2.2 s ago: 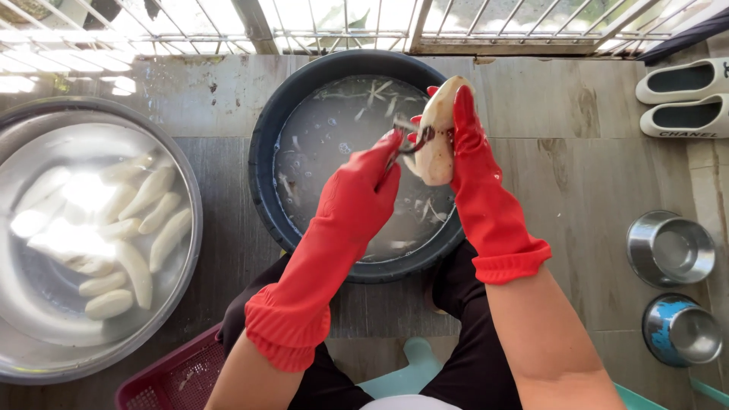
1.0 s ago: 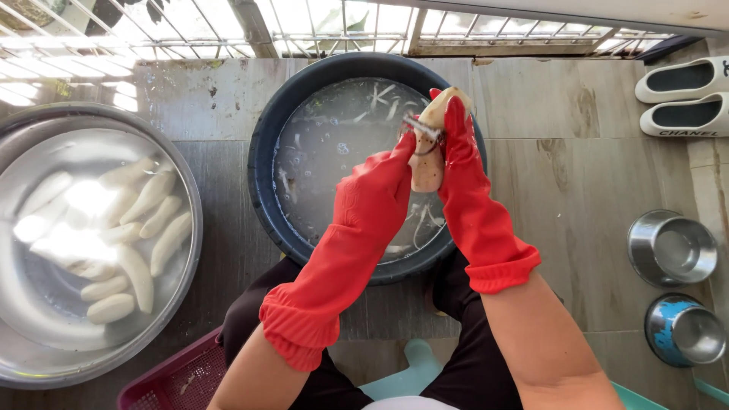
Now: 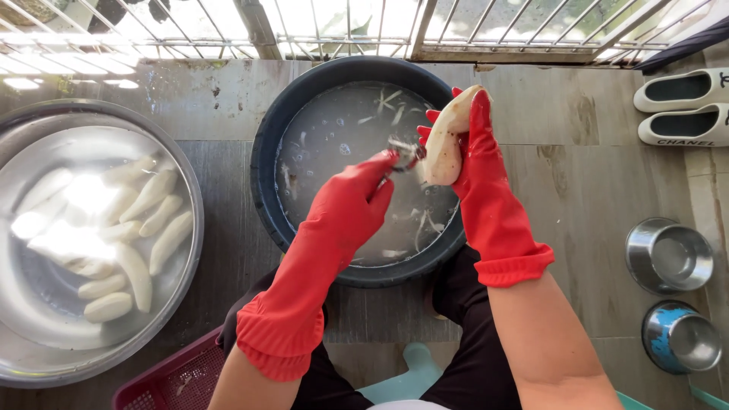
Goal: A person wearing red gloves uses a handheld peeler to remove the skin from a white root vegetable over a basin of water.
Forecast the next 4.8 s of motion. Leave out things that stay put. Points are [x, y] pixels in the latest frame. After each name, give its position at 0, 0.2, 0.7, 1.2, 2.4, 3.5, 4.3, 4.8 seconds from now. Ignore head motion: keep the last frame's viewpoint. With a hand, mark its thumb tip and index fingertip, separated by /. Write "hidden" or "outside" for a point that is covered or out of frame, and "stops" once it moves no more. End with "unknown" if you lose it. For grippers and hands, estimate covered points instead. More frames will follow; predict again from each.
white root vegetable: [447, 136] [433, 137] [482, 114] [449, 133] [488, 125] [481, 127] [490, 135] [507, 129]
metal peeler: [404, 156] [415, 140] [424, 185] [438, 141] [434, 162] [466, 158] [456, 162] [425, 171]
left hand: [388, 187]/[396, 159] [401, 174]/[404, 140] [403, 207]/[417, 184] [411, 181]/[430, 143] [422, 193]/[427, 163] [442, 190]/[447, 171] [419, 190]/[439, 167] [398, 189]/[418, 170]
right hand: [479, 108]/[449, 95] [450, 110]/[427, 96] [525, 93]/[506, 73] [479, 108]/[469, 82] [533, 112]/[505, 92] [482, 131]/[470, 117] [492, 122]/[485, 123] [514, 121]/[502, 116]

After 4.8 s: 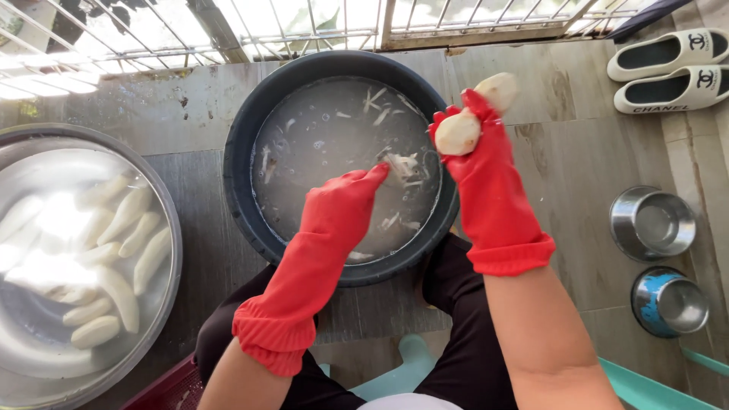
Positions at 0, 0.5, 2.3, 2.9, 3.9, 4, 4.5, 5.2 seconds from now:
white root vegetable: [472, 116] [434, 114] [440, 104] [404, 118] [420, 118] [404, 122] [428, 111] [447, 106]
metal peeler: [394, 166] [410, 141] [378, 170] [395, 133] [390, 145] [399, 138] [396, 146] [364, 149]
left hand: [370, 188]/[387, 167] [384, 178]/[399, 146] [353, 191]/[375, 173] [377, 168]/[377, 128] [369, 179]/[375, 145] [376, 172]/[383, 135] [380, 177]/[385, 147] [361, 187]/[357, 159]
right hand: [477, 107]/[467, 103] [439, 116]/[428, 102] [464, 85]/[442, 85] [427, 112]/[418, 96] [423, 110]/[407, 110] [427, 102]/[405, 100] [444, 104]/[433, 89] [476, 75]/[441, 83]

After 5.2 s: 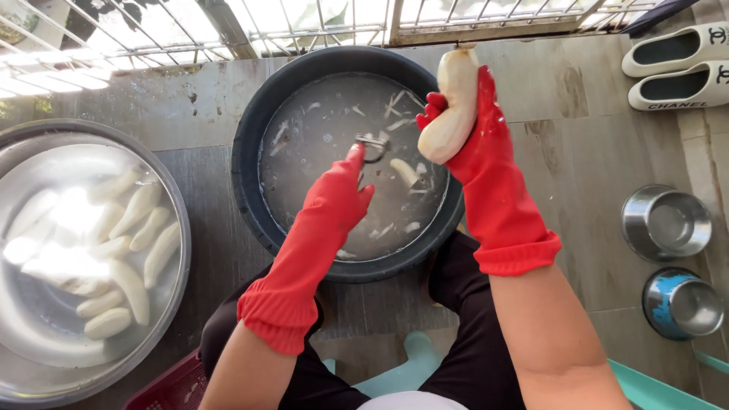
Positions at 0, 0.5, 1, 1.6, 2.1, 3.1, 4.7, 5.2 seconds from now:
white root vegetable: [457, 107] [444, 124] [430, 111] [465, 103] [438, 113] [453, 104] [451, 107] [431, 120]
metal peeler: [370, 149] [390, 141] [416, 131] [389, 175] [415, 154] [392, 141] [401, 175] [419, 130]
left hand: [366, 188]/[363, 159] [359, 237]/[354, 223] [398, 173]/[403, 132] [357, 224]/[385, 177] [387, 195]/[402, 159] [371, 184]/[382, 147] [378, 200]/[396, 172] [399, 169]/[409, 132]
right hand: [488, 74]/[451, 83] [474, 130]/[444, 99] [449, 108]/[436, 91] [495, 77]/[471, 74] [461, 101]/[435, 91] [483, 81]/[460, 84] [484, 74]/[466, 78] [467, 94]/[448, 81]

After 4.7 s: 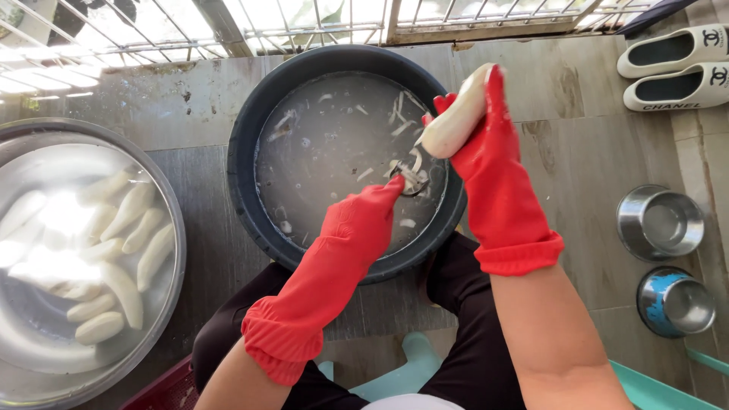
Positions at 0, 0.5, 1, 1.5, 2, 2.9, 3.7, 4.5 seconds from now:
white root vegetable: [460, 113] [440, 125] [456, 115] [436, 119] [434, 121] [360, 194] [366, 192] [405, 179]
metal peeler: [408, 180] [429, 136] [415, 145] [419, 124] [378, 137] [262, 96] [313, 145] [373, 163]
left hand: [384, 205]/[402, 177] [407, 175]/[419, 138] [391, 179]/[404, 147] [391, 165]/[409, 130] [374, 177]/[372, 140] [268, 146]/[263, 104] [302, 174]/[306, 144] [324, 198]/[353, 166]
right hand: [497, 81]/[475, 83] [479, 101]/[457, 86] [510, 118]/[487, 90] [476, 118]/[457, 102] [474, 87]/[451, 96] [354, 186]/[362, 186] [365, 174]/[359, 195] [410, 156]/[389, 171]

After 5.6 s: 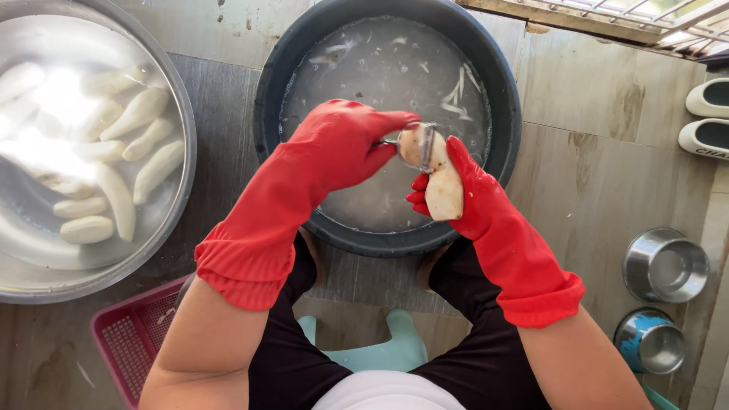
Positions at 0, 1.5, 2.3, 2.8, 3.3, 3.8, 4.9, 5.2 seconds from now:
white root vegetable: [437, 171] [426, 184] [430, 187] [439, 173] [428, 191] [434, 181] [440, 171] [439, 170]
metal peeler: [415, 146] [398, 162] [405, 171] [395, 141] [415, 175] [427, 169] [420, 129] [407, 117]
left hand: [385, 144]/[409, 122] [343, 122]/[353, 129] [368, 131]/[371, 142] [352, 104]/[353, 111] [376, 122]/[373, 128] [365, 129]/[379, 136] [394, 136]/[372, 150] [383, 133]/[374, 152]
right hand: [463, 150]/[426, 174] [439, 155]/[417, 172] [445, 161]/[417, 169] [465, 187]/[436, 181] [457, 167]/[436, 194] [457, 151]/[432, 160] [458, 150]/[428, 178] [461, 151]/[429, 181]

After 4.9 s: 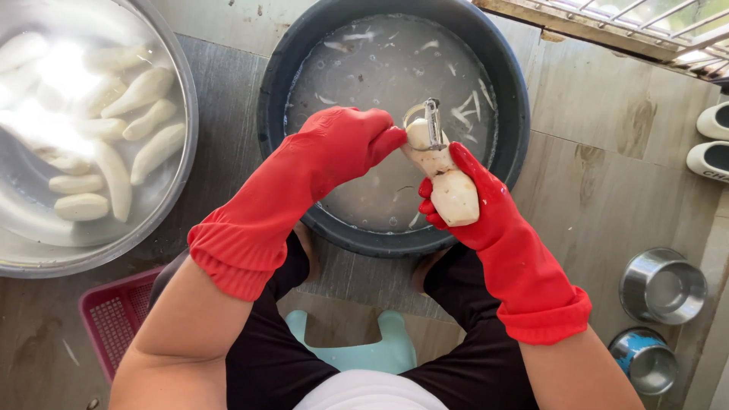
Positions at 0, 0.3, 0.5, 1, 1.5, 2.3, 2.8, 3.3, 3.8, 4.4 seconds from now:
white root vegetable: [442, 172] [441, 170] [444, 169] [443, 170] [449, 164] [442, 170] [435, 177] [443, 178] [454, 170] [462, 170]
metal peeler: [424, 126] [411, 114] [415, 105] [419, 148] [414, 118] [427, 168] [419, 167] [436, 167] [417, 139] [407, 127]
left hand: [397, 132]/[373, 145] [385, 128]/[375, 147] [394, 126]/[395, 130] [389, 139]/[374, 160] [386, 130]/[392, 131] [410, 125]/[368, 148] [394, 106]/[367, 130] [427, 107]/[379, 141] [397, 76]/[355, 115] [374, 68]/[353, 112]
right hand: [462, 151]/[429, 179] [465, 153]/[429, 181] [468, 148]/[431, 176] [470, 150]/[433, 176] [473, 144]/[432, 169] [480, 149]/[442, 186] [454, 155]/[430, 168] [454, 175]/[443, 166] [475, 148]/[437, 173] [477, 150]/[444, 174]

